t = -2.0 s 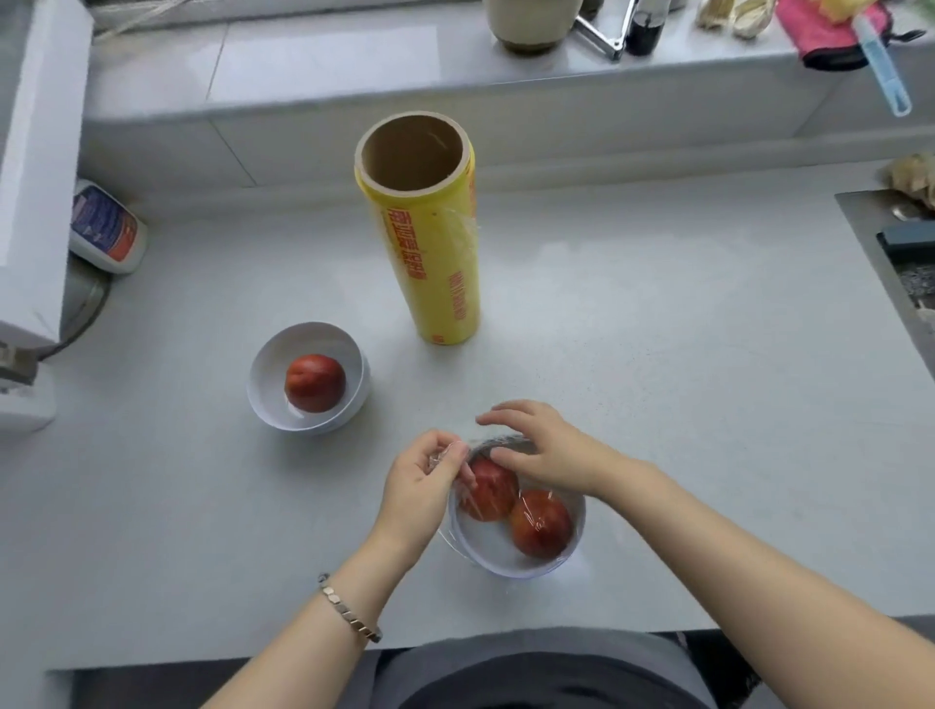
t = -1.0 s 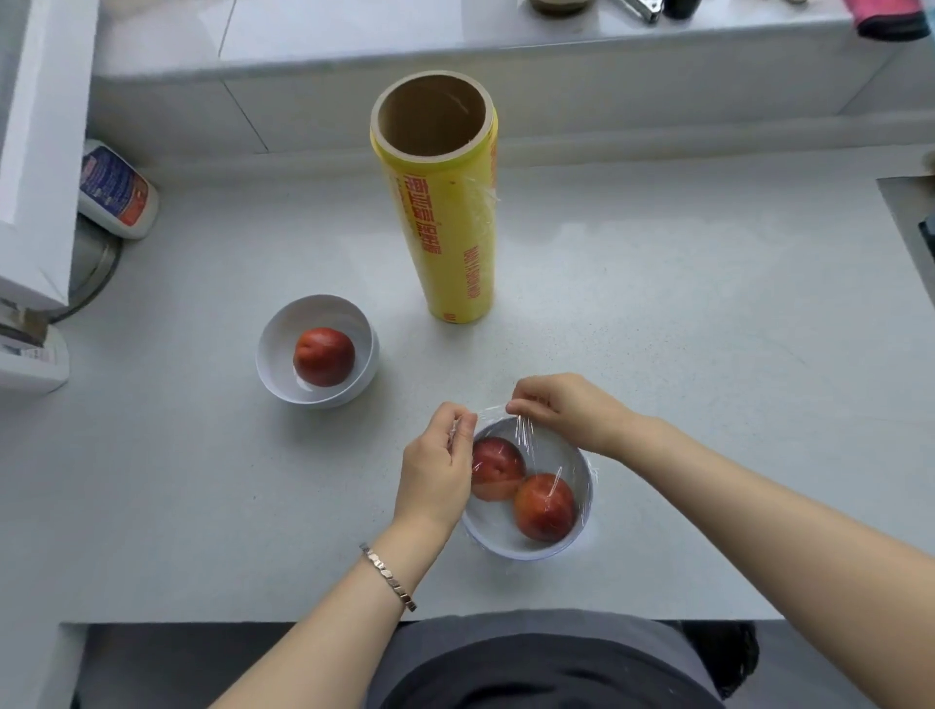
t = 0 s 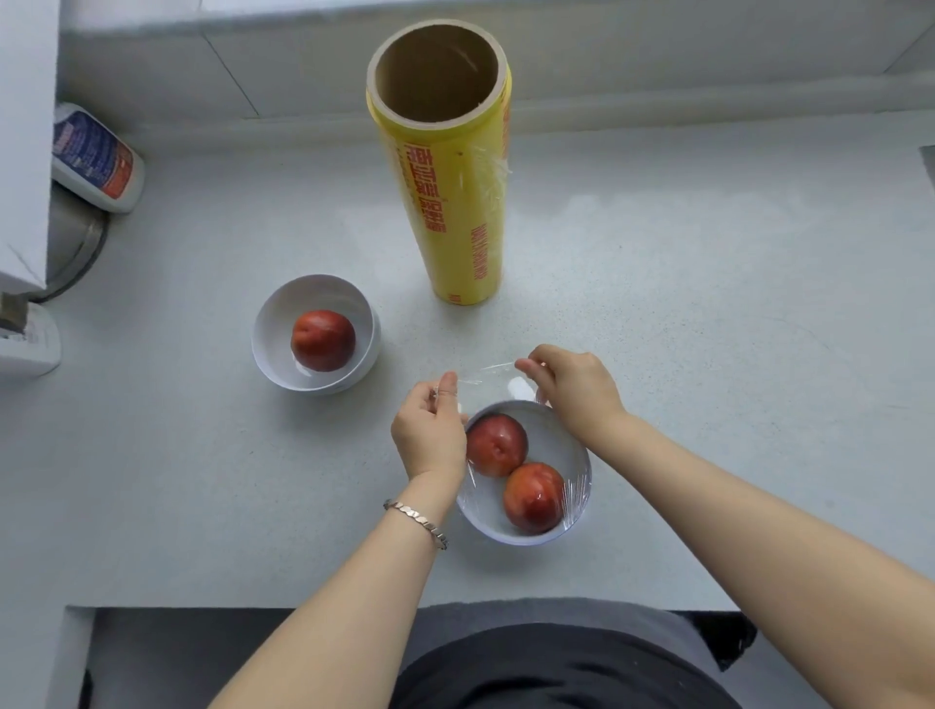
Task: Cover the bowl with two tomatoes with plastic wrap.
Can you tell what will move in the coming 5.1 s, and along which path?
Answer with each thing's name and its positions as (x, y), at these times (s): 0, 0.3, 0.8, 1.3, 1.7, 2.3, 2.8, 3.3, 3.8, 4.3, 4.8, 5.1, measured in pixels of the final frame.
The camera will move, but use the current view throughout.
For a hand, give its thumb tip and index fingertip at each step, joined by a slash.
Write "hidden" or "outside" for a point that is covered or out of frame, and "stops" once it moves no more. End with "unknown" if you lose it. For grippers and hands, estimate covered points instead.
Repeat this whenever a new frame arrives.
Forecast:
sheet of clear plastic wrap: (517, 449) (513, 461) (513, 471) (524, 474) (531, 469) (512, 456) (513, 458) (529, 459) (516, 451) (521, 461) stops
left hand: (446, 369)/(455, 401) (471, 392)/(462, 416) (458, 391)/(433, 395) (553, 542)/(508, 389) (557, 536)/(505, 386) (561, 483)/(457, 391) (534, 536)/(531, 384) (544, 531)/(520, 379) (577, 486)/(466, 390) (550, 544)/(527, 388) (554, 539)/(524, 387) (561, 536)/(521, 386)
right hand: (518, 355)/(529, 368) (522, 363)/(527, 381) (561, 377)/(544, 418) (579, 407)/(577, 425) (606, 402)/(605, 422) (593, 423)/(563, 448) (578, 428)/(572, 445) (623, 396)/(618, 416) (604, 398)/(568, 426) (581, 401)/(576, 428) (610, 403)/(609, 416) (584, 404)/(580, 417)

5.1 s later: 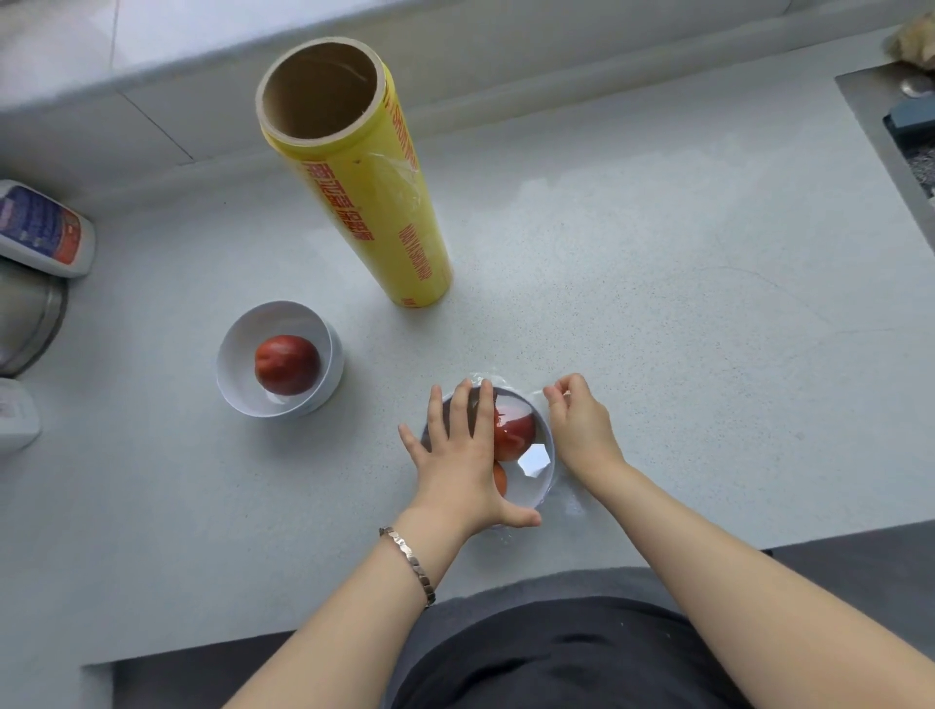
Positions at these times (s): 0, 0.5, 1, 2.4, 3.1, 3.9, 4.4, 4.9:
white bowl with two tomatoes: (488, 455) (472, 457) (472, 453) (470, 465) (477, 464) (488, 486) (483, 515) (498, 527)
sheet of clear plastic wrap: (498, 449) (482, 454) (493, 446) (485, 455) (486, 458) (492, 474) (492, 504) (510, 504)
left hand: (542, 512)/(480, 375) (523, 521)/(468, 374) (525, 515)/(477, 376) (522, 526)/(470, 385) (528, 489)/(461, 382) (486, 428)/(473, 428) (487, 504)/(466, 438) (513, 524)/(490, 450)
right hand: (547, 381)/(547, 395) (524, 409)/(523, 424) (553, 370)/(553, 384) (534, 389)/(533, 414) (540, 380)/(550, 414) (538, 452)/(530, 427) (513, 449)/(527, 470) (517, 373)/(523, 391)

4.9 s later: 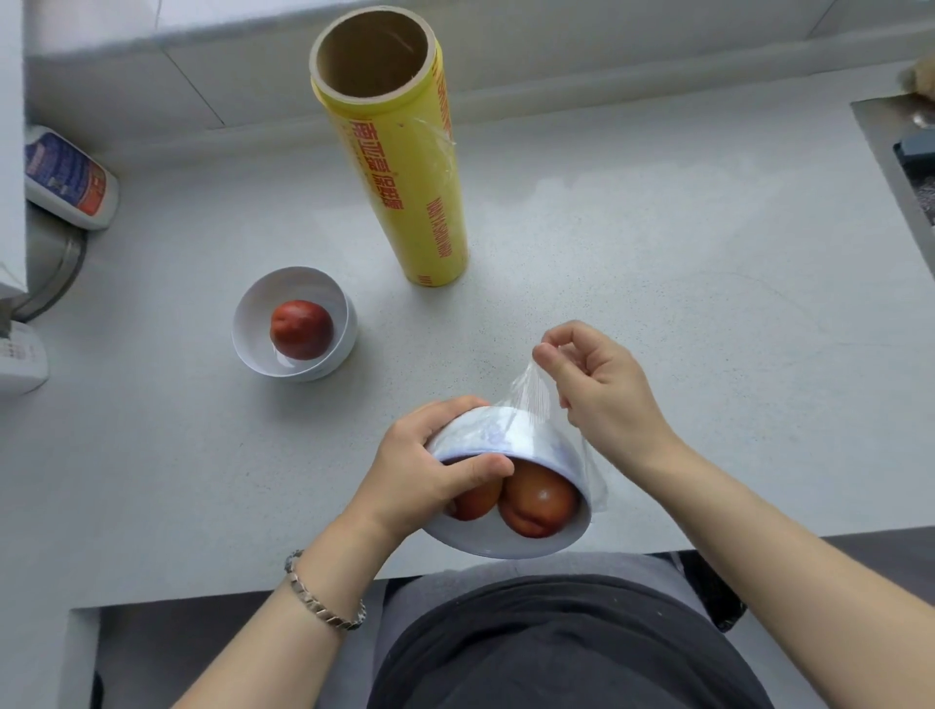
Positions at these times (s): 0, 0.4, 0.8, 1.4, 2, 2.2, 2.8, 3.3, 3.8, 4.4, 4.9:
white bowl with two tomatoes: (507, 482) (509, 474) (498, 453) (496, 454) (512, 476) (509, 472) (502, 474) (508, 460) (512, 459) (516, 471) (527, 459)
sheet of clear plastic wrap: (519, 463) (516, 466) (506, 448) (498, 449) (514, 467) (510, 465) (508, 464) (510, 455) (514, 453) (516, 466) (527, 457)
left hand: (523, 477)/(502, 412) (524, 482)/(510, 411) (501, 465)/(488, 379) (470, 414)/(462, 376) (520, 429)/(525, 384) (515, 431)/(508, 401) (516, 464)/(501, 409) (530, 467)/(503, 382) (535, 479)/(493, 373) (516, 466)/(483, 371) (474, 395)/(487, 392)
right hand: (533, 343)/(538, 359) (497, 390)/(510, 403) (589, 368)/(577, 381) (525, 465)/(489, 389) (538, 440)/(521, 406) (520, 445)/(509, 393) (509, 356)/(525, 383) (490, 359)/(499, 386) (549, 359)/(537, 373) (538, 417)/(503, 422) (568, 407)/(532, 399)

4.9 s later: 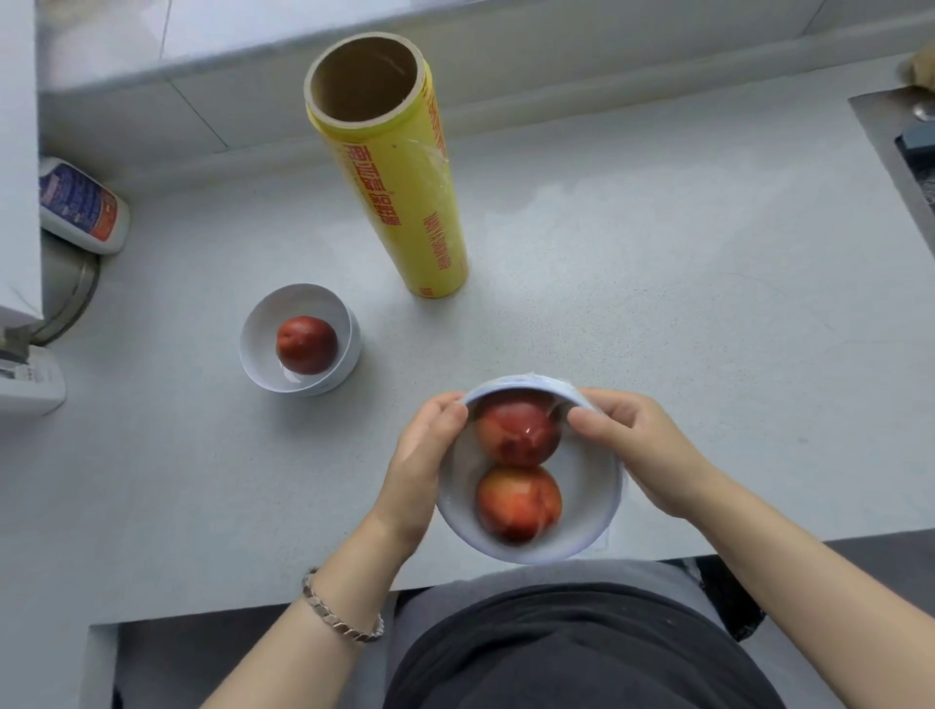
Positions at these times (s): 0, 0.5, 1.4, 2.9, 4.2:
white bowl with two tomatoes: (529, 469) (526, 485) (503, 484) (505, 480) (510, 461)
sheet of clear plastic wrap: (529, 468) (529, 479) (511, 473) (506, 473) (510, 455)
left hand: (474, 407)/(488, 402) (518, 420)/(515, 406) (528, 479)/(503, 415) (510, 476)/(476, 379) (509, 438)/(485, 373)
right hand: (567, 417)/(532, 409) (543, 423)/(522, 400) (510, 384)/(528, 426) (500, 423)/(476, 412) (498, 433)/(477, 377)

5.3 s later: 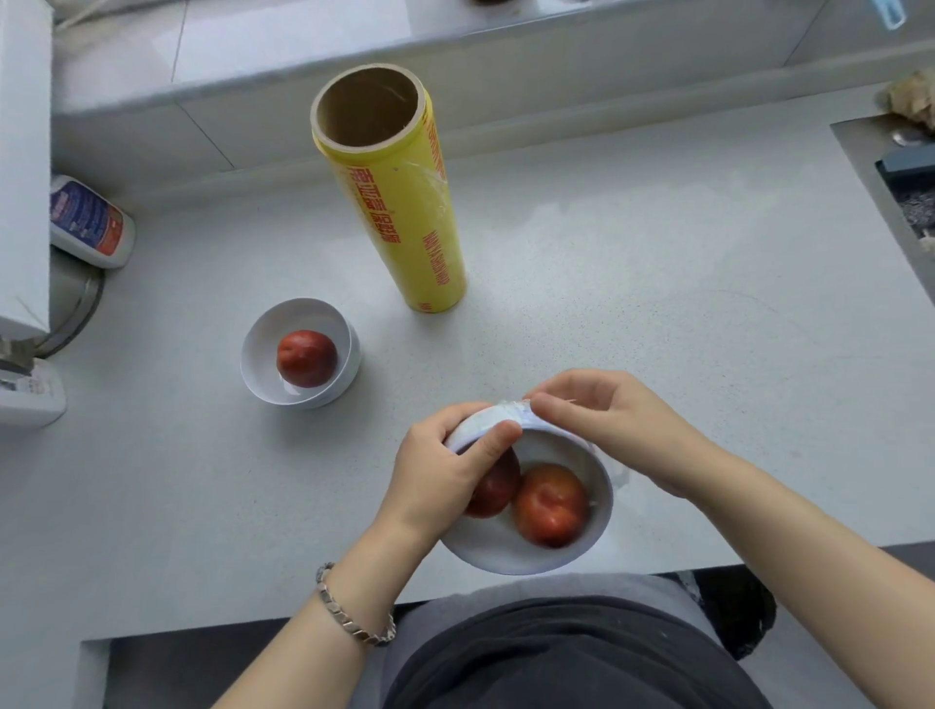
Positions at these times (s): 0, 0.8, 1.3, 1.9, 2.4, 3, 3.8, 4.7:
white bowl with two tomatoes: (526, 488) (509, 500) (510, 511) (514, 508) (505, 491) (513, 472) (507, 486) (507, 507)
sheet of clear plastic wrap: (529, 481) (518, 488) (519, 497) (518, 500) (507, 486) (514, 466) (511, 477) (516, 491)
left hand: (518, 428)/(512, 410) (522, 467)/(505, 427) (522, 486)/(508, 430) (516, 482)/(505, 428) (500, 478)/(485, 421) (459, 402)/(479, 408) (503, 449)/(489, 423) (522, 500)/(507, 448)
right hand: (520, 404)/(516, 406) (506, 397)/(527, 429) (528, 376)/(515, 402) (490, 419)/(521, 440) (511, 501)/(489, 422) (552, 463)/(521, 429) (518, 423)/(527, 429) (524, 383)/(537, 421)

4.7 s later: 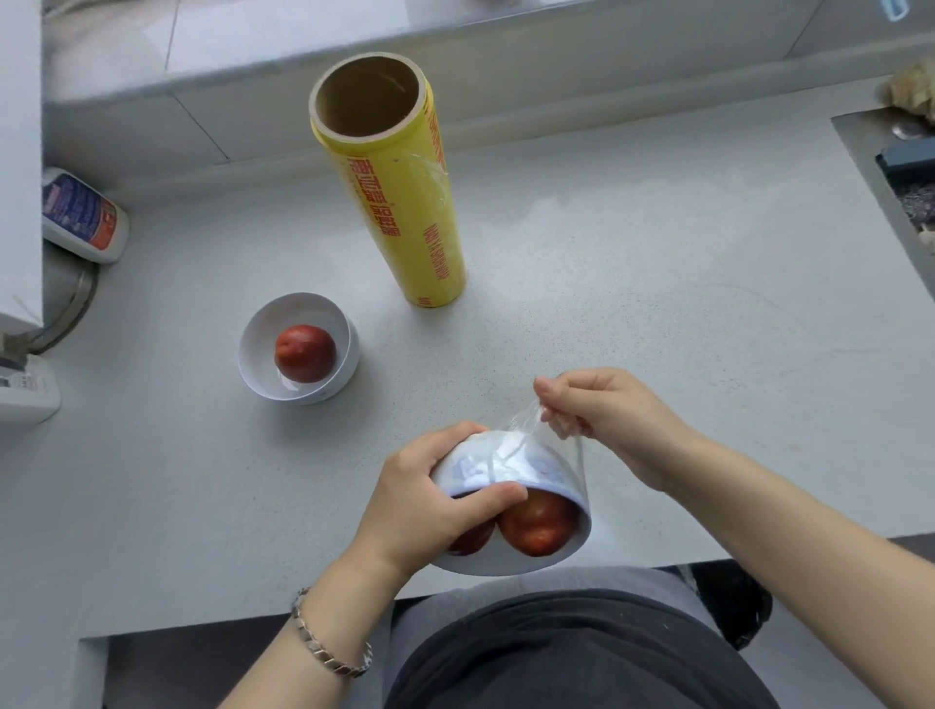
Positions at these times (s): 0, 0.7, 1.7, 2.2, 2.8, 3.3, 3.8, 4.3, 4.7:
white bowl with two tomatoes: (510, 501) (517, 508) (495, 490) (496, 481) (521, 479) (505, 478) (508, 491) (512, 488) (513, 496)
sheet of clear plastic wrap: (519, 485) (519, 501) (496, 485) (496, 475) (521, 473) (509, 470) (515, 481) (518, 476) (519, 486)
left hand: (526, 495)/(509, 443) (527, 514)/(514, 431) (496, 489)/(486, 422) (476, 449)/(469, 412) (502, 418)/(512, 407) (490, 443)/(488, 410) (499, 453)/(497, 424) (508, 464)/(504, 423) (509, 473)/(504, 432)
right hand: (526, 377)/(540, 415) (502, 409)/(508, 437) (496, 507)/(468, 418) (535, 495)/(495, 436) (525, 442)/(515, 412) (542, 421)/(547, 438) (522, 408)/(553, 437) (511, 402)/(515, 407) (517, 423)/(542, 448)

